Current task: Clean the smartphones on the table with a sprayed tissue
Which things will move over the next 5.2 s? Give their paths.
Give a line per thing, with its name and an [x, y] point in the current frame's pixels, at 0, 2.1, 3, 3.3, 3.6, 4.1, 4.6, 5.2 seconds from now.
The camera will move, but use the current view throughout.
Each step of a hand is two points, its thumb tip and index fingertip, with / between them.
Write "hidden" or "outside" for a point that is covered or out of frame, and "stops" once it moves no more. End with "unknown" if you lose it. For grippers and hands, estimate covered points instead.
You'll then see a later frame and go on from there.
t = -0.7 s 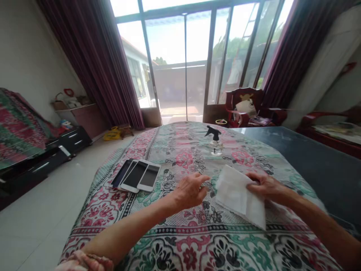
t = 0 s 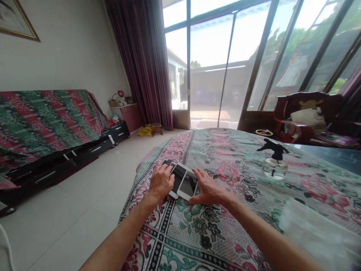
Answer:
white tissue: [319, 235] [319, 235] [261, 198] [253, 189] [253, 185] [246, 172] [231, 173] [232, 174]
clear spray bottle with black trigger: [275, 162] [275, 162] [275, 162] [275, 162] [275, 162] [275, 162] [275, 162] [274, 170]
small white smartphone: [188, 185] [163, 170] stops
large white smartphone: [177, 178] [162, 181] stops
left hand: [172, 174]/[173, 167] [164, 162]/[162, 157] [245, 190]/[241, 190] [234, 185]/[234, 181] [226, 187]/[230, 184] [228, 171]/[231, 173] [218, 170]/[216, 165] [218, 172]/[217, 167]
right hand: [190, 203]/[192, 169] [240, 181]/[236, 177] [252, 182]/[248, 169] [253, 182]/[247, 181] [263, 177]/[249, 176] [247, 181]/[246, 181] [284, 164]/[291, 161] [266, 161]/[265, 163]

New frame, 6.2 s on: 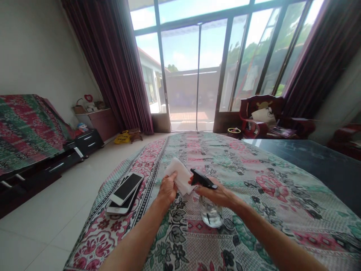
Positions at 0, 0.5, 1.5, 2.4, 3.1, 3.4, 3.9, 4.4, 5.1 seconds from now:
white tissue: [180, 175] [178, 172] [184, 178] [186, 181] [191, 187] [197, 178] [199, 181] [203, 182] [205, 187]
clear spray bottle with black trigger: [209, 202] [213, 206] [246, 169] [251, 169] stops
small white smartphone: [126, 187] [126, 187] [126, 187] [126, 187] [126, 187] [128, 186] [132, 184] [131, 185] [165, 185]
left hand: [176, 172]/[175, 169] [173, 169]/[173, 166] [180, 172]/[179, 168] [181, 175]/[180, 172] [187, 175]/[188, 174] [145, 182]/[141, 168] [135, 188]/[130, 178] [135, 188]/[130, 176] [166, 191]/[161, 173]
right hand: [198, 189]/[191, 184] [197, 193]/[192, 192] [241, 159]/[239, 154] [258, 163]/[246, 160] [196, 182]/[193, 181] [203, 177]/[201, 175] [204, 178]/[201, 178] [210, 178]/[208, 179] [203, 177]/[200, 171]

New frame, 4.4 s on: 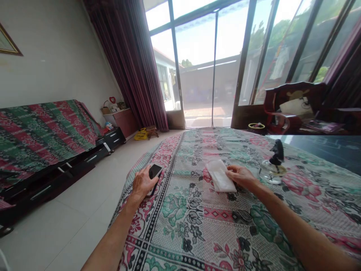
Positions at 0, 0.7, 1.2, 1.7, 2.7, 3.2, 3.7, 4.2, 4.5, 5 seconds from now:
white tissue: [220, 175] [221, 180] [223, 179] [226, 157] [212, 172] [208, 170] [208, 181] [204, 168] [209, 178] [212, 171]
small white smartphone: [153, 173] [182, 175] [199, 181] [202, 183] [208, 184] [208, 182] [211, 180] [208, 182] [209, 185] [211, 185]
left hand: [156, 176]/[152, 166] [183, 181]/[179, 165] [204, 193]/[196, 170] [208, 202]/[197, 170] [215, 197]/[204, 184] [214, 196]/[204, 184] [210, 191]/[203, 186] [215, 195]/[204, 185] [212, 191]/[204, 184] [219, 199]/[205, 189]
right hand: [227, 172]/[225, 173] [220, 170]/[216, 165] [227, 173]/[228, 172] [233, 159]/[235, 157] [215, 181]/[208, 181] [211, 177]/[205, 174] [210, 191]/[202, 185] [208, 172]/[203, 168] [211, 188]/[203, 182] [214, 178]/[207, 174]

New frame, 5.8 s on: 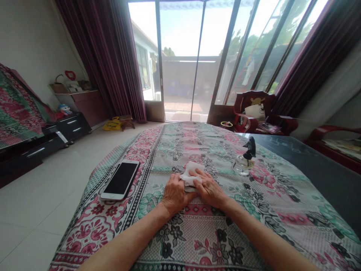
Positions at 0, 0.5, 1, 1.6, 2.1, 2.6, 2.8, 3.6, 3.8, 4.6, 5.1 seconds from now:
white tissue: [192, 173] [192, 171] [191, 166] [197, 173] [192, 168] [196, 172] [198, 172] [194, 173] [190, 184] [194, 177] [198, 173]
left hand: [197, 192]/[188, 184] [197, 192]/[187, 185] [197, 193]/[187, 185] [198, 193]/[189, 182] [196, 193]/[190, 175] [196, 200]/[192, 179] [196, 200]/[193, 177] [197, 201]/[192, 180] [197, 198]/[192, 180] [197, 201]/[194, 183] [195, 200]/[194, 182]
right hand: [194, 181]/[187, 176] [193, 180]/[186, 175] [193, 174]/[187, 168] [199, 181]/[193, 177] [196, 170]/[192, 166] [202, 174]/[196, 169] [204, 173]/[198, 169] [198, 174]/[192, 170] [195, 186]/[189, 179] [197, 180]/[192, 177] [201, 173]/[198, 172]

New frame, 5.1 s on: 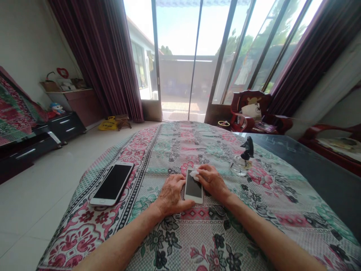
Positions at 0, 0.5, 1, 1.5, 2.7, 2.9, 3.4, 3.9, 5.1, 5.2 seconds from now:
white tissue: [195, 174] [195, 192] [198, 171] [197, 174] [189, 174] [188, 190] [187, 165] [193, 190] [206, 185] [202, 187]
left hand: [192, 203]/[191, 184] [191, 202]/[191, 184] [192, 202]/[191, 184] [192, 203]/[190, 184] [188, 203]/[189, 184] [187, 203]/[188, 185] [188, 202]/[187, 185] [192, 212]/[190, 186] [198, 211]/[188, 187] [195, 208]/[186, 189]
right hand: [198, 174]/[195, 174] [199, 192]/[196, 192] [198, 174]/[197, 175] [198, 176]/[196, 177] [191, 175]/[191, 177] [190, 191]/[191, 192] [189, 167]/[190, 168] [196, 194]/[196, 195] [209, 189]/[204, 185] [205, 193]/[200, 189]

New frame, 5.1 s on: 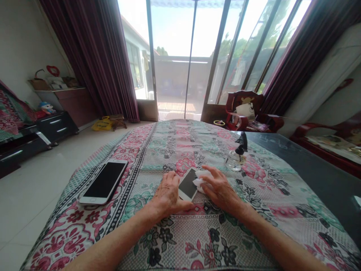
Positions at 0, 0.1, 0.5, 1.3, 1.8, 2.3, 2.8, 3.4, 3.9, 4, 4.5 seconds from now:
white tissue: [201, 180] [198, 183] [190, 188] [192, 183] [190, 185] [198, 173] [188, 176] [198, 170] [191, 174] [185, 177] hidden
left hand: [193, 206]/[183, 183] [190, 204]/[181, 186] [189, 203]/[183, 185] [189, 203]/[183, 185] [189, 202]/[184, 185] [189, 203]/[184, 183] [188, 202]/[183, 184] [187, 202]/[182, 182] [185, 198]/[180, 183] stops
right hand: [204, 184]/[199, 180] [200, 189]/[195, 184] [194, 190]/[190, 189] [194, 185]/[190, 184] [193, 186]/[189, 185] [200, 173]/[197, 172] [190, 178]/[187, 177] [201, 172]/[200, 169] [193, 177]/[192, 177] [188, 179]/[188, 180] [200, 171]/[200, 172]

